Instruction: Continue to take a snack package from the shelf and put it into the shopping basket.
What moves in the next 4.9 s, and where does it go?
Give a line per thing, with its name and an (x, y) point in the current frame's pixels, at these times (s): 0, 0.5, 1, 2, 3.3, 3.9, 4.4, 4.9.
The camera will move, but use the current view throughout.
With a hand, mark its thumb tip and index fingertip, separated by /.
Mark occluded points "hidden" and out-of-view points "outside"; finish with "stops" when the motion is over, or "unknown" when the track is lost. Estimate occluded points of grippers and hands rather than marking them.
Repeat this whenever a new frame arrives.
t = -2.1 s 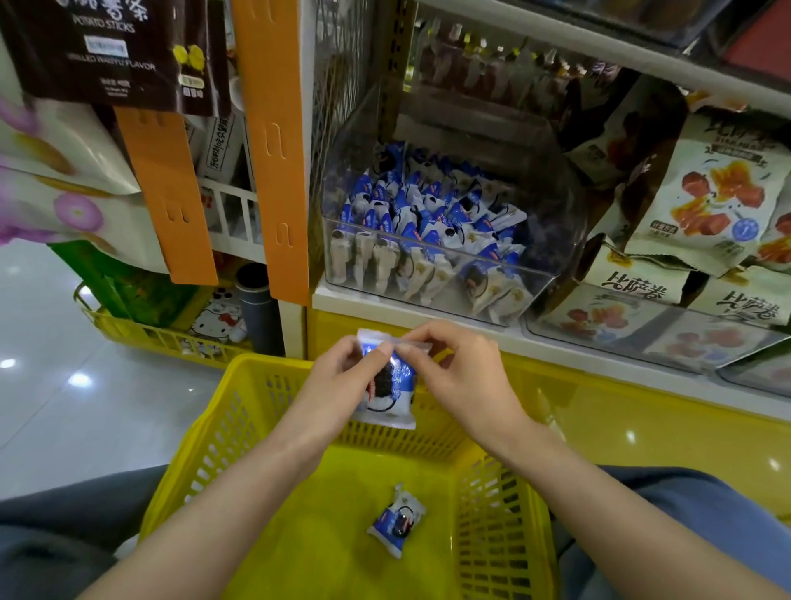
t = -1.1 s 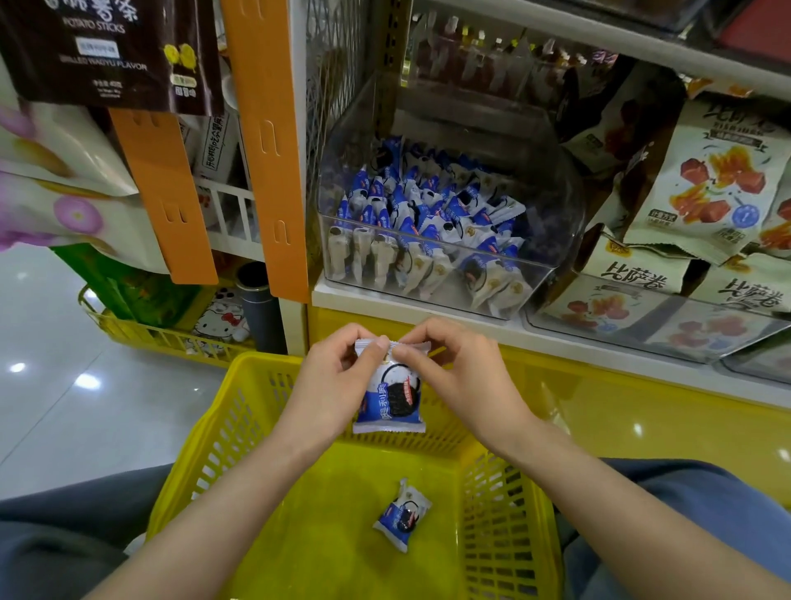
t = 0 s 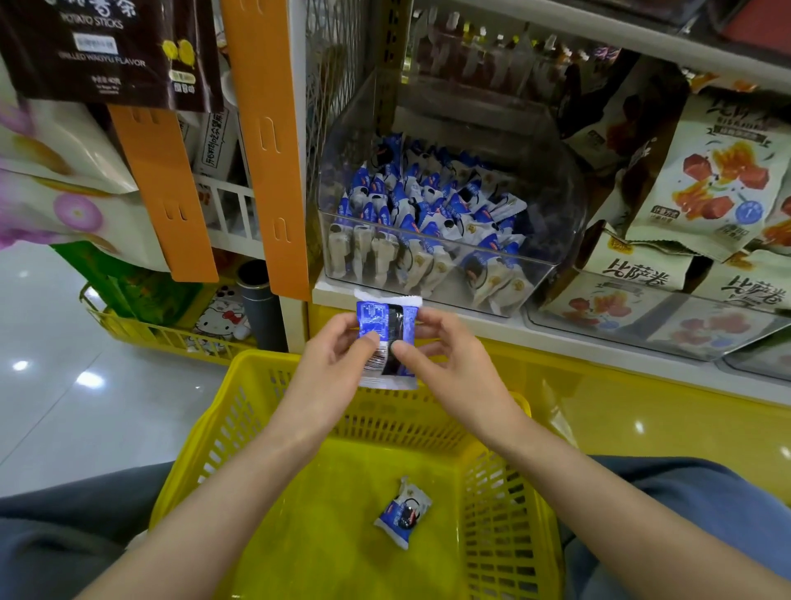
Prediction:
blue and white cookie packet: (388, 341) (396, 345) (386, 360) (388, 349) (379, 290) (391, 279) (393, 296) (405, 312)
blue and white cookie packet: hidden hidden hidden hidden (476, 254) (450, 242) (427, 341) (369, 331)
left hand: (379, 328)/(389, 317) (394, 351)/(388, 324) (370, 337)/(374, 334) (403, 346)/(407, 331) (385, 289)/(377, 273) (371, 283)/(386, 264) (382, 290)/(401, 287) (397, 306)/(388, 293)
right hand: (388, 343)/(401, 312) (397, 339)/(405, 334) (372, 364)/(403, 354) (393, 326)/(387, 317) (465, 236)/(478, 225) (447, 208)/(461, 198) (438, 257)/(438, 253) (411, 293)/(410, 281)

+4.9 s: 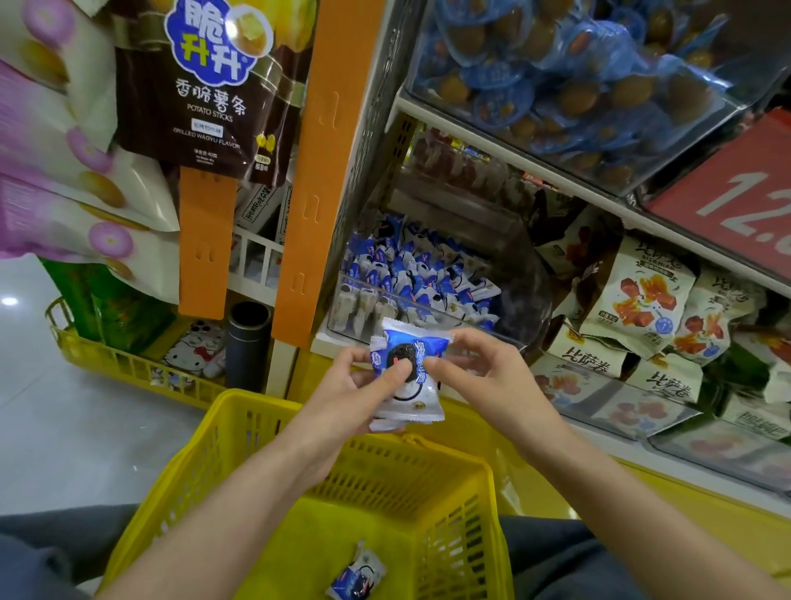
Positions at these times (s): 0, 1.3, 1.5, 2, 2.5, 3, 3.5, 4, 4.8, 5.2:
blue and white cookie packet: (413, 371) (450, 331) (445, 334) hidden hidden hidden hidden hidden hidden hidden
blue and white cookie packet: (379, 384) (381, 358) (382, 357) (393, 381) (386, 421) (400, 405) (383, 412) (397, 435) (383, 367) (412, 384)
left hand: (412, 365)/(394, 352) (372, 331)/(376, 331) (370, 330)/(374, 329) (381, 358)/(390, 354) (389, 374)/(390, 392) (400, 387)/(393, 389) (371, 371)/(381, 387) (391, 385)/(390, 404) (372, 358)/(391, 358) (407, 399)/(395, 358)
right hand: (421, 355)/(421, 345) (439, 313)/(448, 318) (434, 313)/(445, 322) (437, 325)/(429, 324) (401, 386)/(401, 390) (415, 374)/(415, 384) (381, 438)/(396, 391) (396, 397)/(396, 395) (395, 402)/(390, 383) (413, 381)/(413, 371)

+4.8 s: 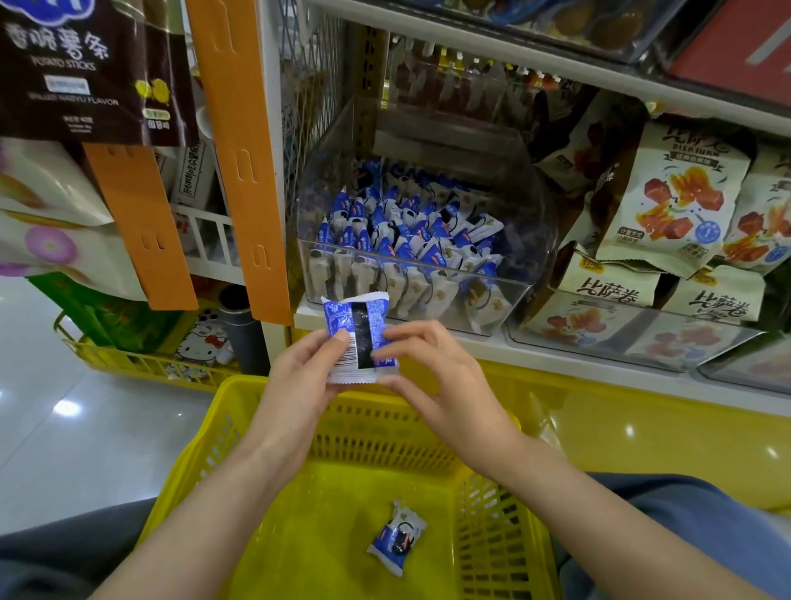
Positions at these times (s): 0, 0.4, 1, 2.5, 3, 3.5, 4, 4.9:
blue and white cookie packet: (360, 336) (397, 350) (389, 371) (385, 375) (411, 338) (470, 249) (460, 265) hidden
left hand: (347, 329)/(369, 325) (392, 368)/(371, 325) (371, 370)/(374, 351) (386, 364)/(402, 345) (390, 315)/(404, 323) (394, 249)/(401, 251) (391, 249)/(401, 248) (393, 246)/(404, 241)
right hand: (376, 374)/(370, 353) (398, 347)/(400, 335) (379, 368)/(397, 360) (395, 350)/(390, 330) (420, 336)/(425, 322) (467, 242)/(475, 228) (444, 257)/(447, 261) (477, 259)/(474, 244)

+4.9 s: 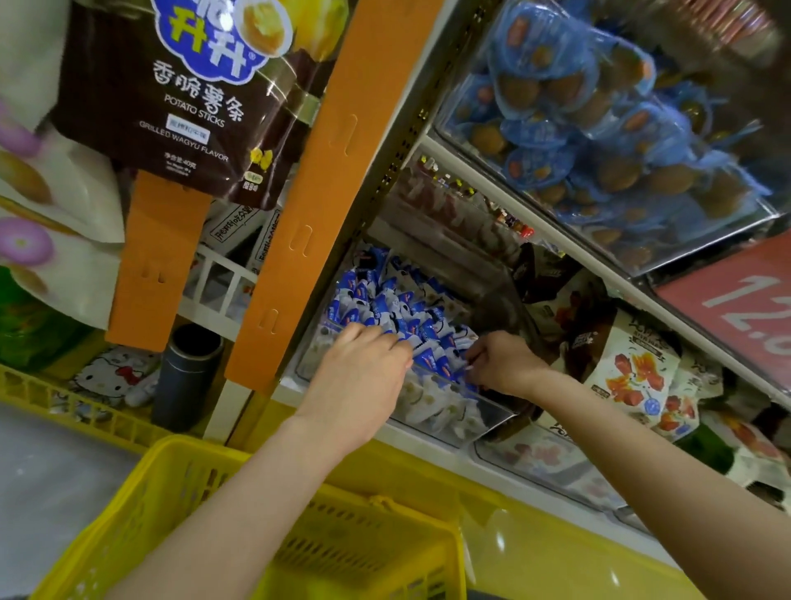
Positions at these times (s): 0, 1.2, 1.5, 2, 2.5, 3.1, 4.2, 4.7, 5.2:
blue and white cookie packet: hidden (386, 505) (373, 539) (384, 466) (367, 496) (369, 536) (383, 457) (385, 473) (375, 489)
left hand: (415, 351)/(417, 344) (389, 490)/(388, 469) (370, 482)/(370, 508) (385, 485)/(369, 467) (359, 475)/(370, 467) (379, 484)/(383, 493) (352, 455)/(382, 466) (382, 485)/(377, 454) (355, 484)/(373, 469)
right hand: (464, 372)/(461, 355) (390, 482)/(390, 477) (374, 495)/(388, 506) (409, 457)/(411, 468) (356, 506)/(362, 465) (376, 493)/(383, 500) (406, 470)/(421, 436) (387, 486)/(380, 468) (369, 496)/(391, 464)

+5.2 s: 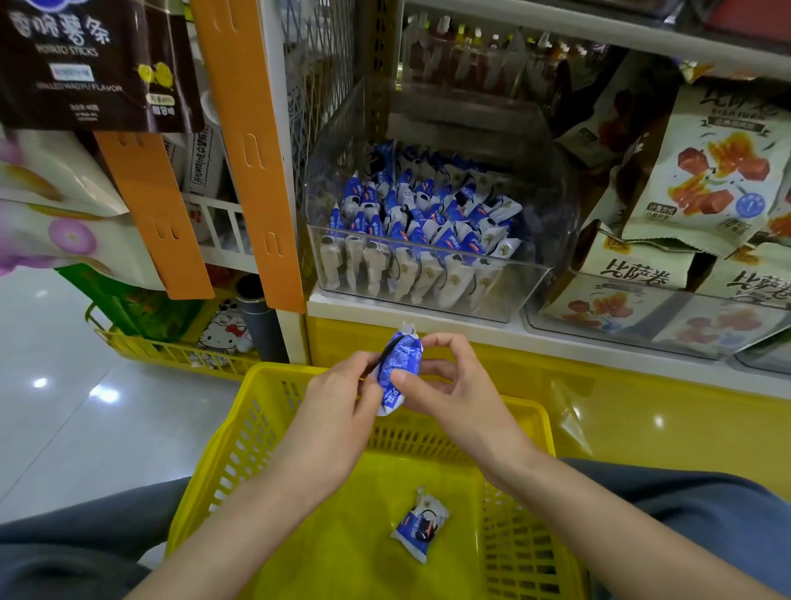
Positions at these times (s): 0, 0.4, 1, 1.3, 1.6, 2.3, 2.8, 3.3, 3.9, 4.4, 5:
blue and white cookie packet: (398, 369) (387, 391) (404, 373) (400, 371) (405, 369) (385, 357) (401, 374) (389, 366) (410, 362) (430, 341) (519, 203)
left hand: (378, 368)/(397, 353) (371, 359)/(381, 369) (393, 375)/(396, 349) (383, 370)/(401, 358) (391, 358)/(401, 340) (352, 341)/(359, 339) (404, 364)/(400, 337) (410, 350)/(411, 338) (407, 362)/(393, 324) (431, 345)/(445, 303) (430, 240)/(435, 232)
right hand: (387, 374)/(409, 345) (374, 396)/(385, 355) (393, 371)/(401, 338) (387, 373)/(406, 332) (386, 373)/(415, 335) (397, 364)/(393, 351) (420, 338)/(404, 334) (389, 373)/(392, 337) (417, 343)/(423, 325) (423, 360)/(430, 321) (508, 198)/(520, 166)

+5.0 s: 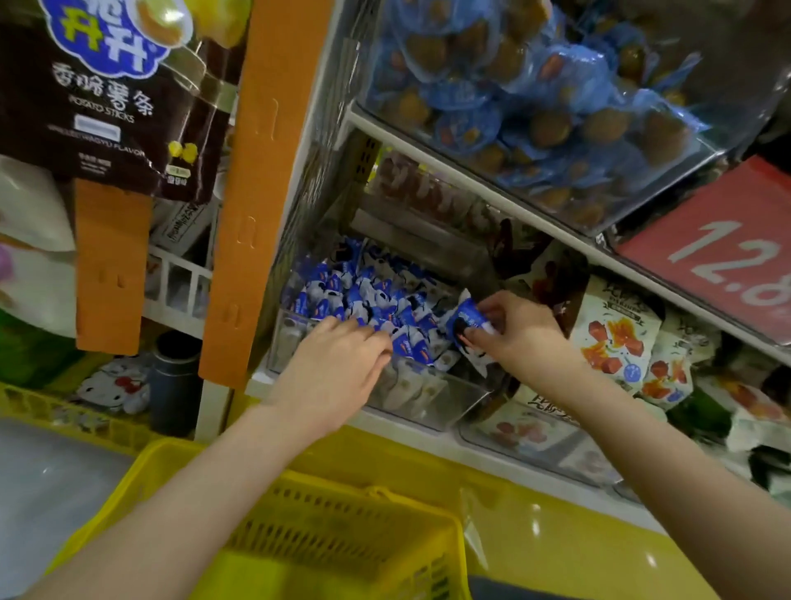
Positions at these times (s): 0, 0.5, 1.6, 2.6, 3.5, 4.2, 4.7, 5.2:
blue and white cookie packet: (471, 329) (444, 353) hidden hidden hidden hidden hidden hidden
blue and white cookie packet: hidden hidden (321, 273) (347, 446) (355, 469) (334, 511) (354, 478) (341, 435)
left hand: (396, 349)/(398, 339) (381, 338)/(383, 334) (338, 347)/(355, 310) (350, 422)/(359, 400) (357, 476)/(342, 449) (339, 458)/(338, 480) (339, 443)/(333, 444) (326, 434)/(328, 414)
right hand: (464, 323)/(474, 298) (430, 353)/(443, 354) (314, 265)/(330, 284) (371, 397)/(354, 409) (381, 436)/(382, 444) (338, 464)/(334, 468) (362, 443)/(360, 447) (335, 484)/(334, 466)

